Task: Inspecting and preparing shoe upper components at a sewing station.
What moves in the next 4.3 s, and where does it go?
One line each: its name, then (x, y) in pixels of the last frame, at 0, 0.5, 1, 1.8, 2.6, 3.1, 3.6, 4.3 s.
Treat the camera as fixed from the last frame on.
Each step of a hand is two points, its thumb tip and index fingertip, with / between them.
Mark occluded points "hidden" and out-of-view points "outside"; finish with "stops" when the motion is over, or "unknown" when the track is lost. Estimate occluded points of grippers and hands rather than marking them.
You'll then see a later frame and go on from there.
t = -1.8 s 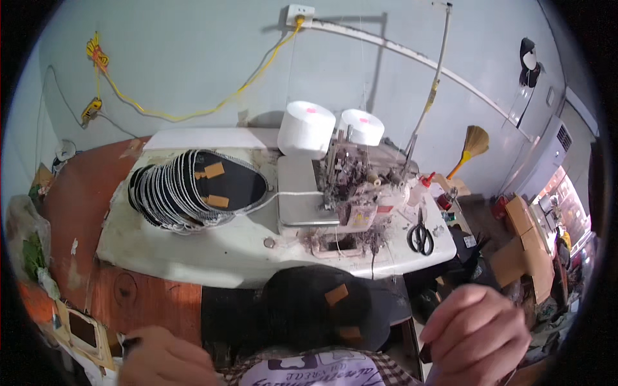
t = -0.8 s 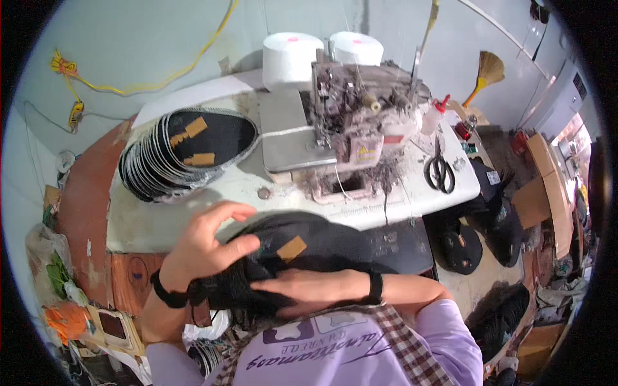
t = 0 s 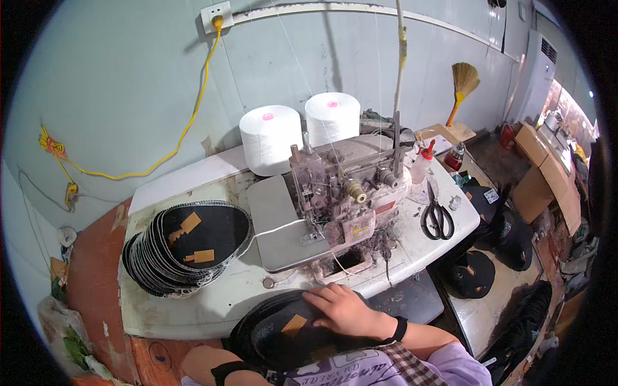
black shoe upper with tan tabs: (306, 336) (306, 336) (306, 336) (315, 330) (309, 267) (278, 245) (268, 262) (333, 212)
left hand: outside outside (309, 144)/(304, 142) (235, 280)/(235, 277) (257, 282)/(251, 253) (225, 188)/(243, 189) (236, 296)/(246, 290) (267, 270)/(282, 266)
right hand: (318, 324)/(307, 294) (322, 323)/(310, 292) (322, 322)/(311, 294) (334, 313)/(326, 294) (354, 250)/(350, 247) (323, 266)/(314, 255) (318, 271)/(307, 259) (319, 292)/(321, 289)

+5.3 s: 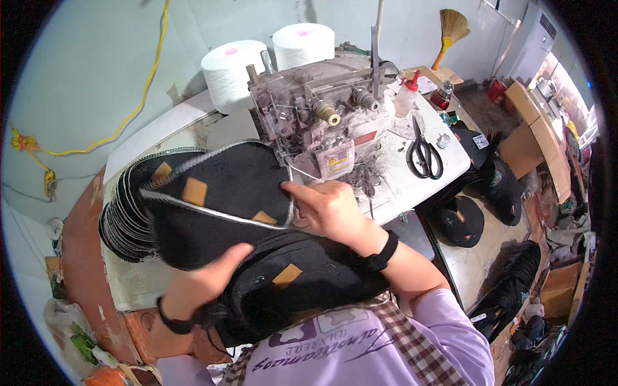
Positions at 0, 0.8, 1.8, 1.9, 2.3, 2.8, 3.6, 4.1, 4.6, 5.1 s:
black shoe upper with tan tabs: (220, 203) (181, 152) (174, 173) (174, 173) (174, 173) (174, 173) (174, 173) (174, 173) hidden hidden
black shoe upper with tan tabs: (299, 282) (301, 279) (218, 193) (229, 212) (260, 174) (294, 187) (229, 207) (210, 124) (174, 177) (174, 177)
black shoe upper with tan tabs: hidden hidden (294, 282) (294, 282) (294, 282) (294, 282) (294, 282) (294, 283) (282, 215) (225, 175)
left hand: (242, 245)/(238, 224) (195, 178)/(197, 177) (166, 221)/(176, 225) (211, 259)/(219, 263) (245, 231)/(251, 221) (208, 188)/(233, 185) (255, 246)/(250, 230) (227, 156)/(220, 145) (203, 214)/(202, 194) (154, 146)/(169, 147)
right hand: (303, 202)/(288, 186) (324, 242)/(317, 237) (284, 212)/(269, 199) (295, 218)/(277, 202) (304, 229)/(292, 216) (308, 222)/(292, 196) (304, 202)/(290, 186) (301, 260)/(295, 245) (334, 187)/(331, 176) (284, 208)/(272, 199)

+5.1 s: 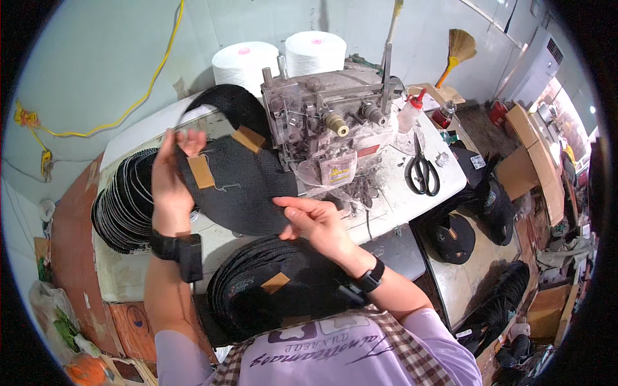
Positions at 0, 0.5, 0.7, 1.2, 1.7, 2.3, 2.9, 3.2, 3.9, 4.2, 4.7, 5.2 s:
black shoe upper with tan tabs: (237, 172) (256, 199) (274, 182) (317, 167) (258, 167) (237, 203) (229, 121) (182, 166) (180, 173) stops
black shoe upper with tan tabs: (292, 289) (292, 289) (292, 289) (292, 289) (292, 289) (292, 289) (293, 288) (295, 287) (299, 276) (284, 201) (244, 171) (255, 199)
stack of black unstitched shoe uppers: (277, 291) (277, 291) (277, 291) (277, 291) (277, 291) (277, 291) (277, 291) (277, 291) (281, 291) (294, 281) stops
left hand: (166, 134)/(181, 137) (246, 277)/(248, 260) (255, 242)/(259, 233) (242, 213)/(256, 198) (215, 138)/(222, 143) (263, 248)/(261, 230) (243, 157)/(249, 139) (190, 194)/(191, 190) (242, 258)/(245, 249) (251, 236)/(226, 200) (180, 126)/(203, 130) (242, 280)/(238, 257)
right hand: (289, 211)/(278, 201) (302, 220)/(290, 206) (315, 230)/(297, 216) (302, 231)/(302, 212) (309, 224)/(296, 200) (310, 211)/(301, 189) (305, 264)/(298, 250) (319, 258)/(309, 250) (323, 242)/(319, 234) (326, 187)/(322, 179) (293, 206)/(283, 195) (306, 216)/(291, 201)

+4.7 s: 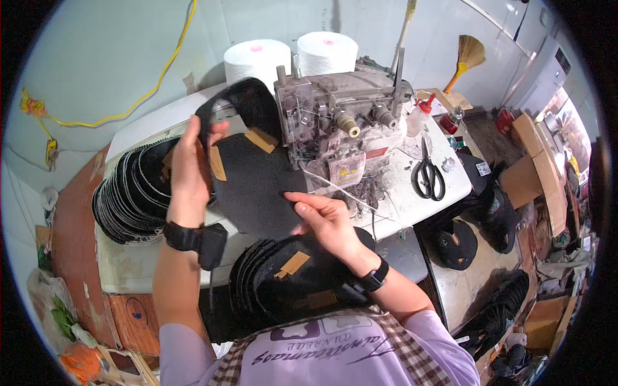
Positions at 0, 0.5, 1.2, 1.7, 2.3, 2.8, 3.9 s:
black shoe upper with tan tabs: (253, 169) (260, 198) (327, 157) (269, 163) (243, 197) (234, 114) hidden
black shoe upper with tan tabs: (307, 278) (307, 278) (307, 278) (307, 278) (307, 278) (308, 275) (234, 168)
left hand: (188, 121)/(211, 126) (245, 278)/(243, 255) (235, 198)/(257, 194) (222, 139)/(226, 148) (268, 238)/(269, 221) (245, 153)/(243, 133) (157, 165)/(170, 161)
right hand: (299, 205)/(289, 194) (311, 216)/(298, 200) (307, 230)/(303, 216) (313, 224)/(301, 200) (313, 206)/(304, 189) (313, 253)/(309, 232) (291, 206)/(279, 195)

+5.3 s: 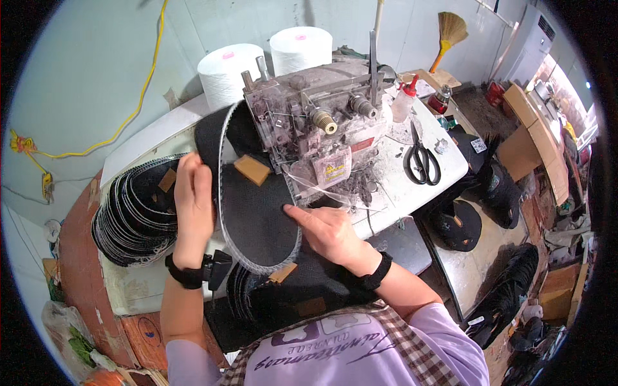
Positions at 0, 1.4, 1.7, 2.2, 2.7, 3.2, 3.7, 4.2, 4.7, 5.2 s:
black shoe upper with tan tabs: (249, 188) (186, 153) (174, 184) (174, 184) (174, 184) (174, 184) (174, 184) (174, 184) (174, 184) hidden
black shoe upper with tan tabs: (301, 288) (305, 277) (271, 216) (221, 170) (246, 196) (282, 143) (249, 183) (207, 184) (207, 144) (174, 182)
black shoe upper with tan tabs: hidden hidden (293, 284) (293, 284) (293, 284) (293, 284) (293, 284) (293, 284) (291, 281) (309, 270)
left hand: (208, 161)/(209, 157) (196, 187)/(199, 186) (218, 229)/(212, 195) (145, 156)/(159, 156) (250, 281)/(251, 263) (244, 239)/(244, 219) (212, 165)/(210, 158) (224, 240)/(216, 208) (218, 174)/(213, 191) (187, 205)/(192, 201)
right hand: (307, 229)/(291, 205) (322, 238)/(321, 234) (324, 191)/(325, 184) (282, 212)/(269, 201) (307, 222)/(287, 210) (297, 240)/(292, 230) (305, 229)/(289, 205) (295, 210)/(283, 191) (293, 255)/(288, 239) (323, 227)/(322, 225)

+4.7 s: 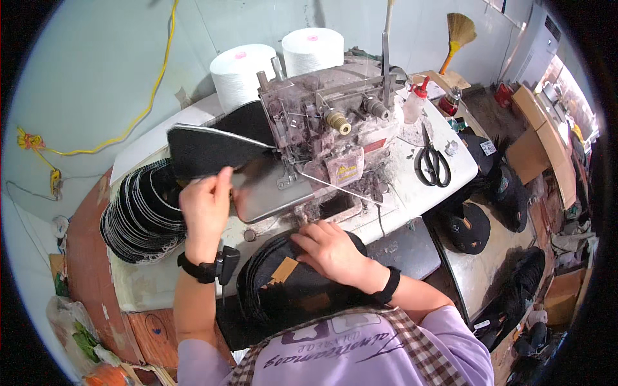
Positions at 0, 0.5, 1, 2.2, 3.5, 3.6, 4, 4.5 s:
black shoe upper with tan tabs: (220, 143) (186, 180) (169, 189) (169, 189) (169, 189) (169, 189) (169, 189) hidden
black shoe upper with tan tabs: (301, 280) (320, 269) (262, 190) (289, 136) (238, 200) (231, 168) (218, 132) (184, 180)
black shoe upper with tan tabs: hidden hidden (300, 284) (300, 284) (300, 284) (300, 284) (304, 284) (318, 260)
left hand: (230, 173)/(225, 190) (199, 203)/(203, 200) (197, 151)/(221, 150) (261, 242)/(263, 224) (270, 226)/(263, 211) (259, 194)/(251, 194) (233, 165)/(241, 141) (213, 225)/(206, 199)
right hand: (304, 254)/(299, 238) (334, 227)/(333, 225) (310, 203)/(301, 195) (309, 244)/(302, 230) (315, 213)/(310, 203) (304, 238)/(302, 224) (308, 259)/(301, 240) (336, 214)/(337, 205)

